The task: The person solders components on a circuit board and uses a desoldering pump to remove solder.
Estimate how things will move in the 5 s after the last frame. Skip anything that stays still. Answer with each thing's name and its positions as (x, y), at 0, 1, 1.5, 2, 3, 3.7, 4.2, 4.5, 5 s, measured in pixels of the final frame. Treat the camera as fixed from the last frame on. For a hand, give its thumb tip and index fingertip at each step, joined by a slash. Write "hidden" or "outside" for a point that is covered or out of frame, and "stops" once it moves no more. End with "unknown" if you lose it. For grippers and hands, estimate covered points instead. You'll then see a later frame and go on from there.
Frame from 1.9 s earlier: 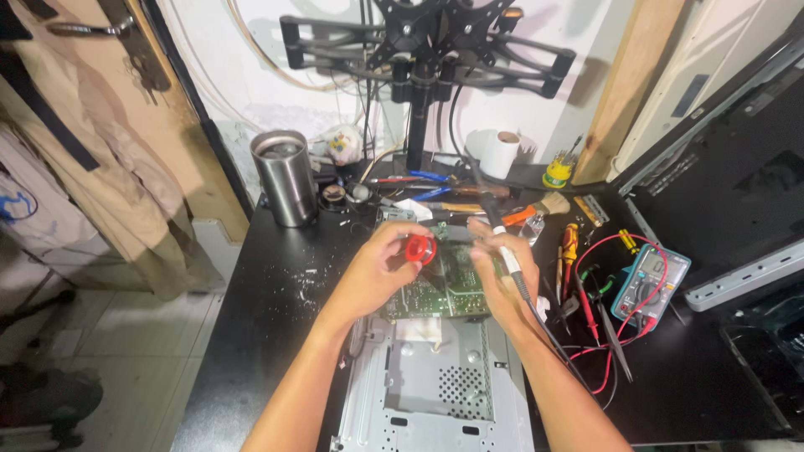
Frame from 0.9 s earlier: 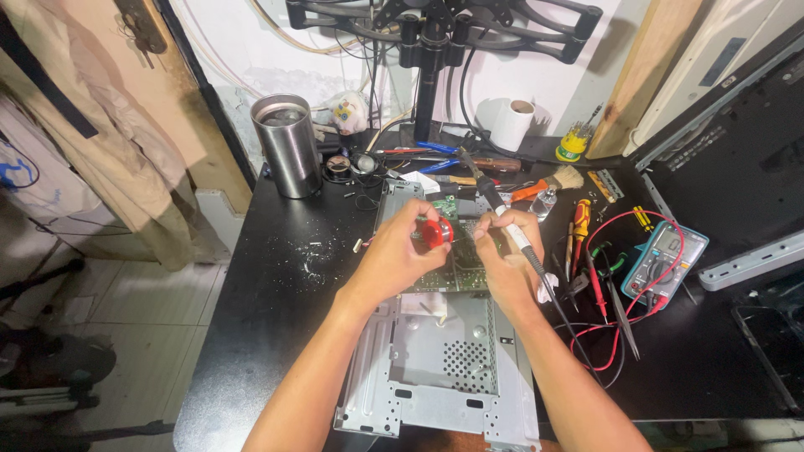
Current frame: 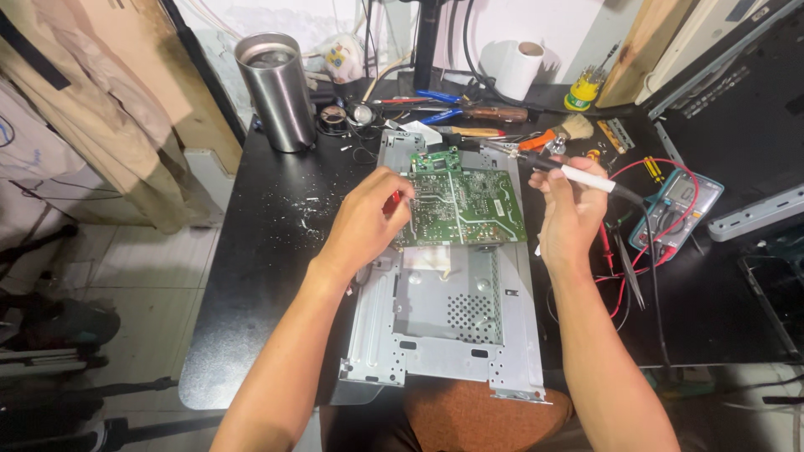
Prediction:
soldering iron with white and black handle: (565, 171) (562, 199) (568, 194) (568, 192) (559, 202) (555, 202) stops
red spool of solder wire: (394, 201) (410, 203) (405, 189) (371, 185) (417, 213) hidden hidden hidden hidden
left hand: (407, 203)/(407, 194) (421, 210)/(424, 194) (417, 194)/(418, 185) (396, 175)/(395, 168) (427, 214)/(429, 204) stops
right hand: (556, 173)/(572, 162) (548, 189)/(567, 187) (561, 179)/(576, 181) (566, 179)/(576, 183) (551, 190)/(567, 189) (548, 188)/(563, 188) stops

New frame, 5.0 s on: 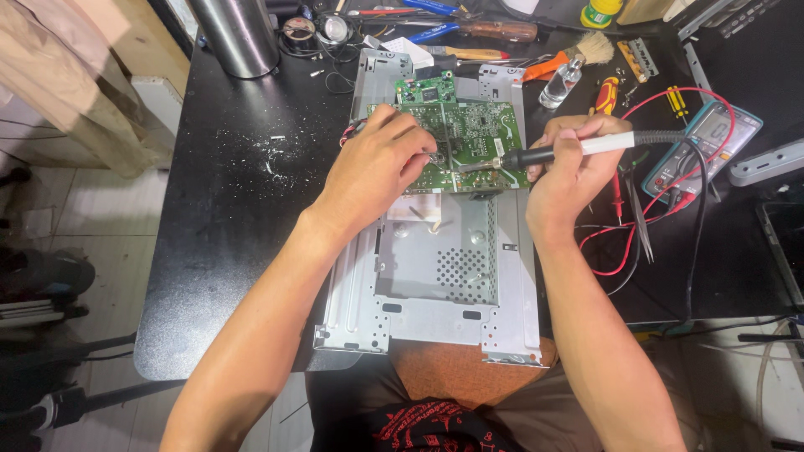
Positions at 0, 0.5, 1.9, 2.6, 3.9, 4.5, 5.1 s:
soldering iron with white and black handle: (573, 148) (573, 149) (570, 152) (561, 133) stops
red spool of solder wire: hidden hidden (407, 162) (406, 161) hidden (369, 141) hidden
left hand: (424, 163)/(427, 151) (422, 159)/(424, 149) (424, 163)/(425, 152) (421, 163)/(422, 148) (424, 164)/(427, 149) (395, 135)/(394, 128) (378, 124)/(383, 127)
right hand: (567, 127)/(585, 131) (569, 128)/(585, 130) (562, 135)/(582, 136) (550, 126)/(581, 110) (552, 123)/(580, 107) (555, 121)/(582, 108) (555, 125)/(585, 112)

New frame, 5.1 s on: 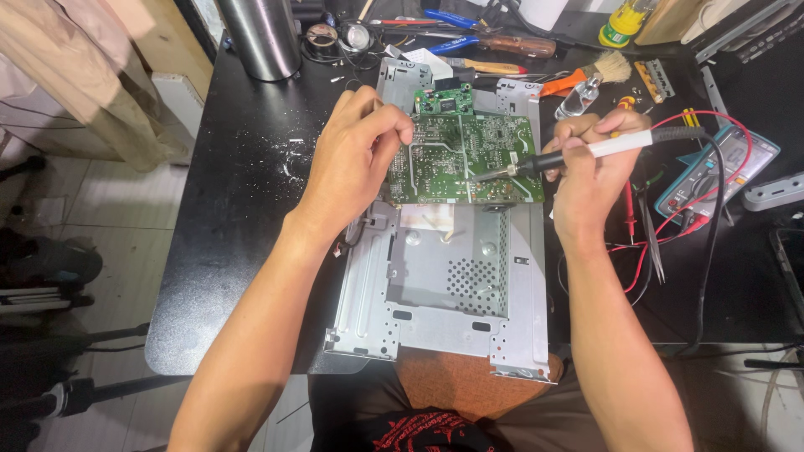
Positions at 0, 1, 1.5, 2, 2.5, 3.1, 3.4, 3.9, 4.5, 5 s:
red spool of solder wire: hidden (411, 176) (423, 175) (425, 180) (426, 184) stops
left hand: (398, 134)/(404, 137) (423, 183)/(432, 172) (433, 184)/(435, 167) (436, 186)/(437, 170) (435, 187)/(437, 172) stops

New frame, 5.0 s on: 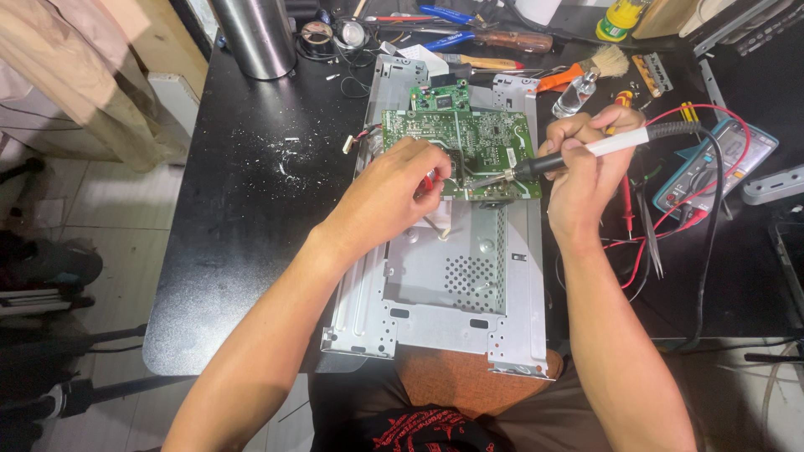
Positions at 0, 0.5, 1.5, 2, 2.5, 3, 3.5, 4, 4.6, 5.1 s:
soldering iron with white and black handle: (578, 153) (579, 153) (578, 158) (579, 152) (580, 152) (581, 154) (582, 156) (582, 158) (579, 158) (601, 139)
red spool of solder wire: (427, 183) (429, 185) (429, 182) (428, 182) (433, 185) (433, 184) (428, 179) (428, 178) (426, 181) (409, 168)
left hand: (438, 188)/(437, 175) (439, 188)/(441, 175) (438, 187)/(439, 174) (438, 188)/(440, 174) (441, 190)/(443, 175) (440, 189)/(443, 176) (436, 188)/(437, 171) (435, 185)/(437, 169) (436, 186)/(435, 172) (424, 173)/(421, 158)
right hand: (571, 146)/(598, 125) (573, 147)/(601, 126) (571, 148)/(602, 133) (574, 139)/(600, 127) (572, 137)/(598, 128) (571, 139)/(601, 131) (581, 145)/(607, 123) (577, 151)/(607, 126) (575, 157)/(600, 138) (593, 128)/(601, 118)

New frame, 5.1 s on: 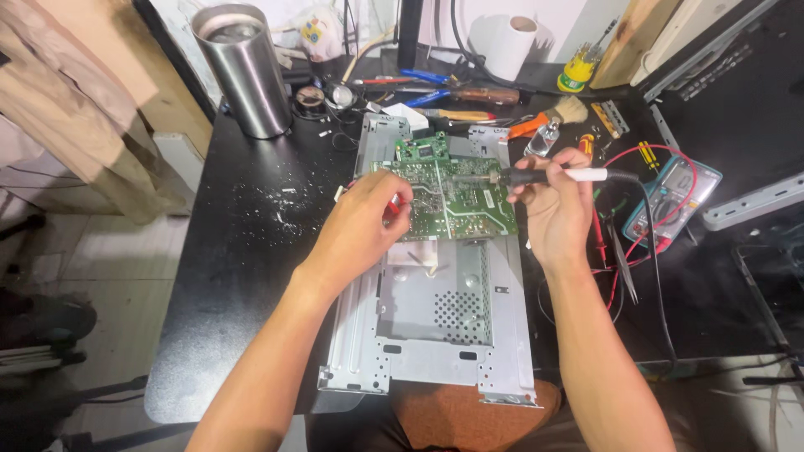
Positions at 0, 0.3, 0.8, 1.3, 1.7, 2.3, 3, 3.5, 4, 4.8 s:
soldering iron with white and black handle: (562, 176) (544, 171) (537, 187) (533, 188) stops
red spool of solder wire: (393, 208) (390, 206) (401, 212) (409, 214) (411, 217) (415, 217) (413, 216) (363, 175) (389, 202) (392, 208)
left hand: (407, 212)/(403, 199) (401, 213)/(400, 197) (411, 220)/(410, 204) (418, 220)/(416, 206) (419, 221)/(416, 206) (421, 221)/(419, 209) (418, 217)/(417, 205) (392, 175)/(381, 173) (400, 215)/(404, 192) (403, 218)/(403, 198)
right hand: (554, 166)/(559, 157) (536, 174)/(550, 163) (524, 185)/(542, 174) (521, 185)/(538, 174) stops

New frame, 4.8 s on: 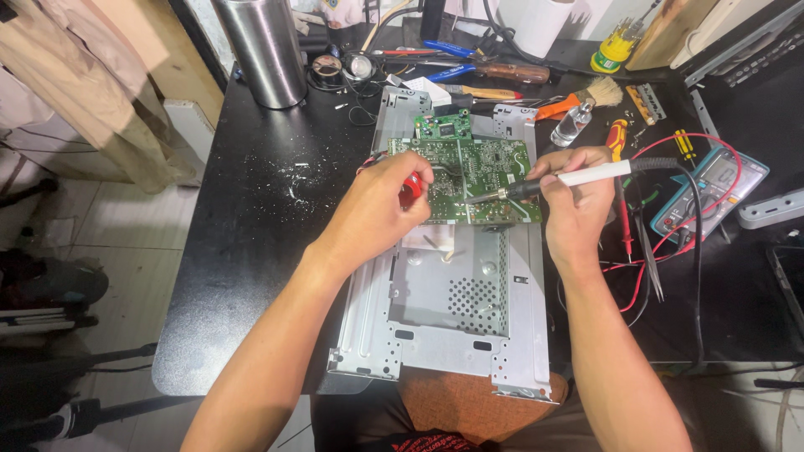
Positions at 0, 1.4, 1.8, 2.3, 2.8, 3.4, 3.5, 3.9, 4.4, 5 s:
soldering iron with white and black handle: (559, 180) (560, 179) (560, 180) (560, 180) (559, 191) (562, 183) (562, 182) (562, 182) (560, 182) (576, 174)
red spool of solder wire: (412, 190) (429, 204) (428, 201) (427, 201) (417, 193) (416, 194) (417, 194) (414, 194) (422, 205) (418, 193)
left hand: (423, 201)/(424, 179) (435, 211)/(437, 193) (434, 211)/(435, 193) (432, 207)/(434, 190) (423, 201)/(423, 184) (424, 203)/(423, 186) (424, 203)/(424, 187) (427, 202)/(424, 184) (427, 213)/(433, 195) (431, 203)/(430, 186)
right hand: (547, 175)/(572, 165) (548, 176)/(573, 164) (549, 177)/(573, 165) (548, 176)/(574, 165) (542, 181)/(573, 176) (551, 175)/(577, 171) (550, 174)/(577, 168) (554, 178)/(577, 167) (550, 177)/(574, 165) (569, 164)/(591, 158)

